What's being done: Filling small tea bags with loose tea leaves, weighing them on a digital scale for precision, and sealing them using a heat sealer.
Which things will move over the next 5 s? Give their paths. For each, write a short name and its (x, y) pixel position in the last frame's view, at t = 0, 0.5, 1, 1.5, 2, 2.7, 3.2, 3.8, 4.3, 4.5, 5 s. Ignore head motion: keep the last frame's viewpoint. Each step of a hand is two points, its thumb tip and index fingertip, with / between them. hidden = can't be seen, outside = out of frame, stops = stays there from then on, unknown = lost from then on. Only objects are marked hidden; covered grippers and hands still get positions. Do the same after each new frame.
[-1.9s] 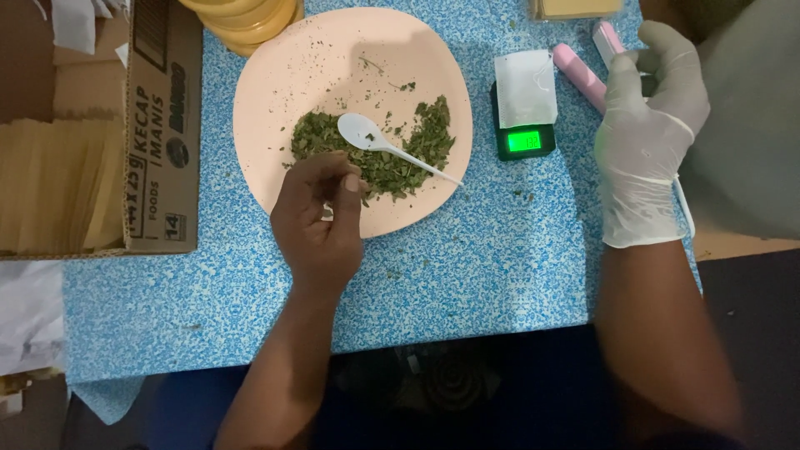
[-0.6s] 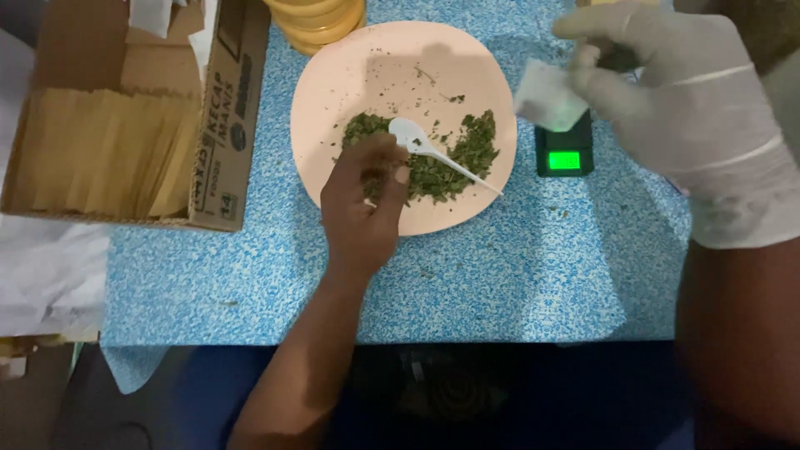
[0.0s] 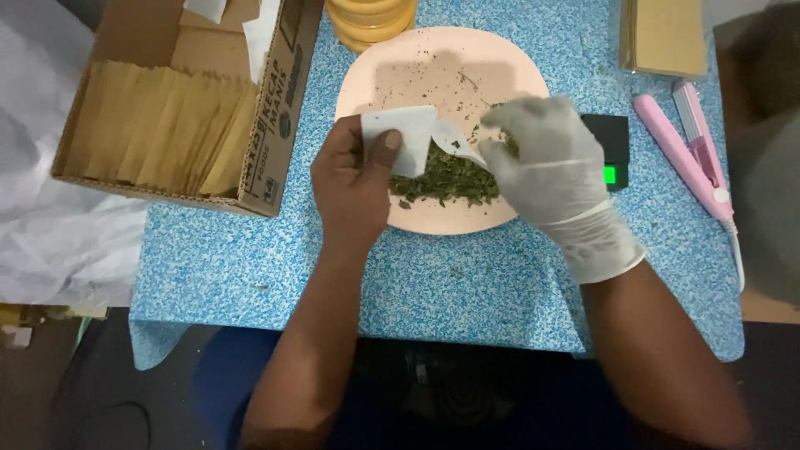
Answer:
small white tea bag: (402, 138) (405, 130) (415, 135) (428, 151) (443, 149) (460, 146) stops
white plastic spoon: (465, 150) (464, 146) (495, 107) (484, 114) (497, 124) (514, 135) stops
left hand: (394, 136)/(386, 130) (379, 131)/(387, 125) (394, 139)/(401, 132) (413, 148)/(418, 148) (426, 162)/(419, 114) (440, 177)/(422, 134) (439, 175)/(428, 145) (437, 173)/(428, 145) (437, 173)/(428, 140) stops
right hand: (485, 136)/(485, 119) (487, 160)/(497, 157) (528, 117)/(526, 106) (611, 113)/(534, 108) (577, 117)/(529, 117) (541, 120)/(534, 117) (548, 126)/(530, 125) (553, 127)/(535, 128) (543, 127)/(532, 117) (538, 130)/(525, 122) (543, 128)/(530, 131)

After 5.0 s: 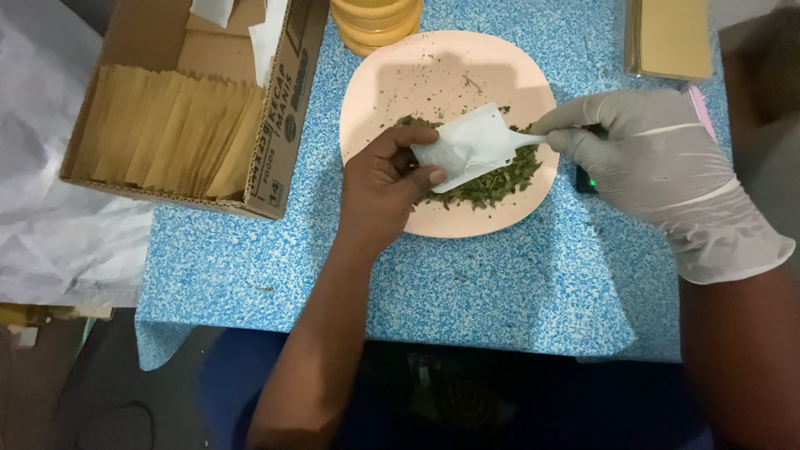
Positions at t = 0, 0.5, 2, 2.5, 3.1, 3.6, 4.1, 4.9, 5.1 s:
small white tea bag: (465, 148) (459, 144) (418, 131) (458, 139) (625, 97) (646, 117) (625, 129) (620, 134) (620, 134)
white plastic spoon: (521, 139) (521, 132) (486, 148) (496, 149) (509, 151) stops
left hand: (442, 175)/(431, 142) (437, 170)/(425, 137) (401, 139)/(404, 135) (437, 145)/(445, 139) (453, 163)/(449, 133) (441, 160)/(437, 131) stops
right hand: (551, 132)/(538, 136) (559, 132)/(547, 126) (496, 161)/(498, 148) (484, 153)/(488, 144) (645, 112)/(647, 95) (666, 125)/(662, 127) (649, 132)/(645, 120) (674, 125)/(660, 109) (670, 104)/(674, 118)

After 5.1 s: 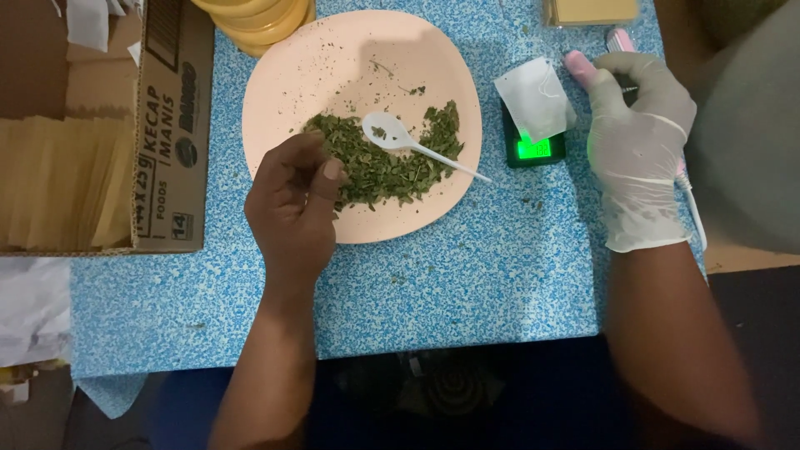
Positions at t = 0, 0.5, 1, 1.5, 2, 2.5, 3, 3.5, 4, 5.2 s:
small white tea bag: (535, 99) (535, 99) (535, 99) (535, 99) (535, 90) (437, 126) (344, 150) stops
left hand: (334, 166)/(319, 140) (331, 166)/(317, 141) (332, 166)/(317, 140) (331, 166)/(317, 141) (332, 166)/(319, 142) (382, 187)/(364, 135) (335, 167)/(330, 162) (336, 168)/(332, 164) stops
right hand: (579, 58)/(588, 72) (598, 66)/(587, 81) (580, 62)/(582, 82) (570, 95)/(575, 83) (582, 95)/(571, 63) (491, 136)/(489, 118) (556, 114)/(539, 82) (590, 121)/(539, 87) (597, 129)/(539, 89) (610, 127)/(573, 94)

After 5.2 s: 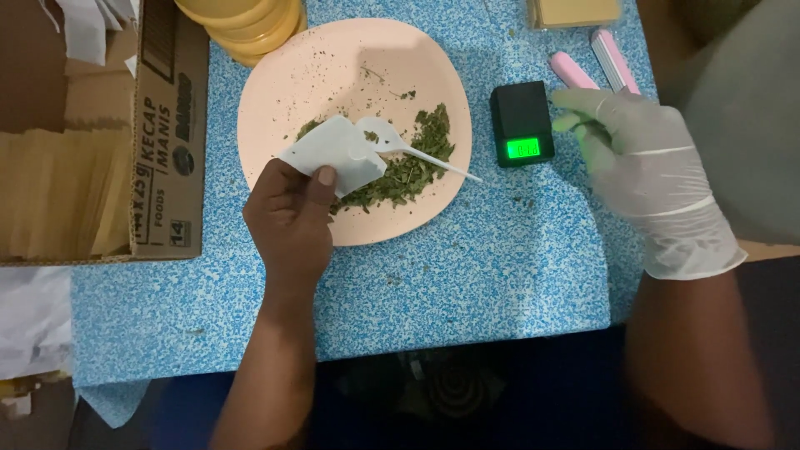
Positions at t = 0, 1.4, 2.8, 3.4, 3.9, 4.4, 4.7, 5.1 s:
small white tea bag: (336, 154) (365, 169) (527, 87) stops
left hand: (327, 171)/(322, 174) (355, 186)/(348, 168) (363, 187)/(359, 171) (359, 186)/(359, 171) stops
right hand: (593, 125)/(556, 95) (448, 180)/(432, 151) (564, 104)/(560, 67) (575, 99)/(576, 70) (597, 102)/(622, 65) (590, 90)/(630, 58) stops

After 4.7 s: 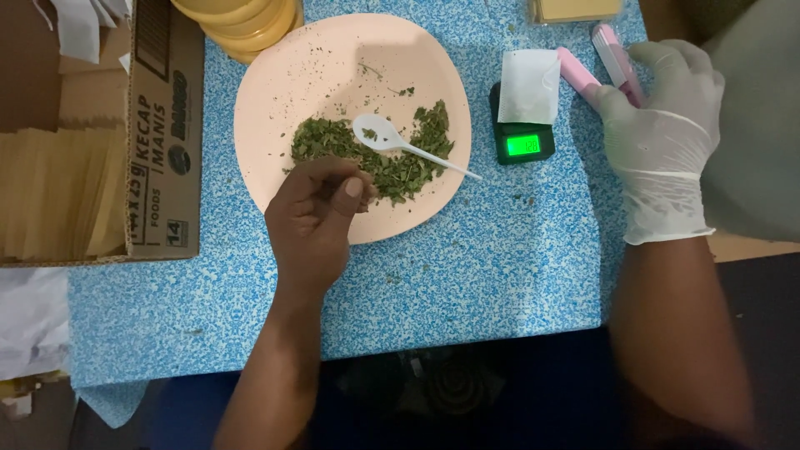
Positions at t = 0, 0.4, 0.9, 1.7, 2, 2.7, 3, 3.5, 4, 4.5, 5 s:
small white tea bag: (529, 87) (529, 87) (527, 86) (474, 96) (368, 182) (338, 160) (372, 179) (394, 213) (396, 216) (390, 210) (381, 178)
pink heat sealer: (605, 80) (605, 80) (605, 80) (605, 80) (605, 80) (601, 81) (573, 69) (412, 195) (410, 194) (402, 192) (412, 173)
left hand: (353, 183)/(353, 168) (353, 182)/(351, 168) (352, 183)/(351, 167) (365, 185)/(350, 149) (389, 208)/(376, 170) (336, 174)/(332, 147) (351, 184)/(362, 167) (368, 202)/(384, 181) (374, 204)/(383, 167) (375, 202)/(382, 168) (320, 176)/(318, 162)
right hand: (595, 87)/(628, 51) (596, 89)/(630, 51) (564, 78)/(567, 61) (507, 111)/(529, 52) (407, 192)/(408, 153) (596, 105)/(622, 87) (567, 113)/(569, 56) (449, 220)/(438, 156) (447, 217)/(436, 160) (439, 204)/(432, 166) (444, 172)/(445, 149)

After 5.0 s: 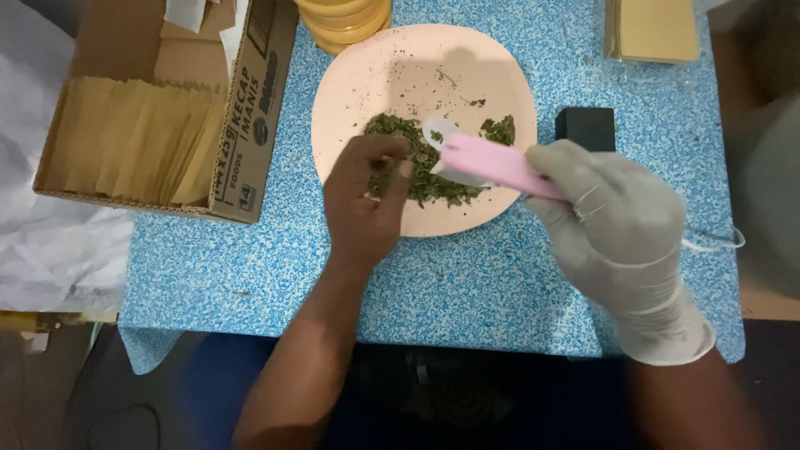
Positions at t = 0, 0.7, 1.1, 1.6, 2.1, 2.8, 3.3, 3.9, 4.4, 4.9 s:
small white tea bag: (458, 174) (572, 100) (573, 101) (570, 103) (569, 102) (566, 106) (563, 106) (562, 108) (560, 110) (553, 114)
pink heat sealer: (510, 169) (641, 96) (642, 96) (639, 99) (636, 98) (634, 102) (632, 102) (630, 103) (627, 105) (620, 107)
left hand: (405, 162)/(406, 149) (369, 150)/(363, 129) (371, 149)/(364, 131) stops
right hand: (526, 175)/(533, 154) (650, 136)/(670, 89) (654, 137)/(655, 103) (650, 144)/(657, 99) (650, 144)/(658, 96) (648, 142)/(656, 96) (643, 142)/(654, 99) (644, 143)/(653, 102) (641, 140)/(643, 104) (633, 146)/(641, 108)

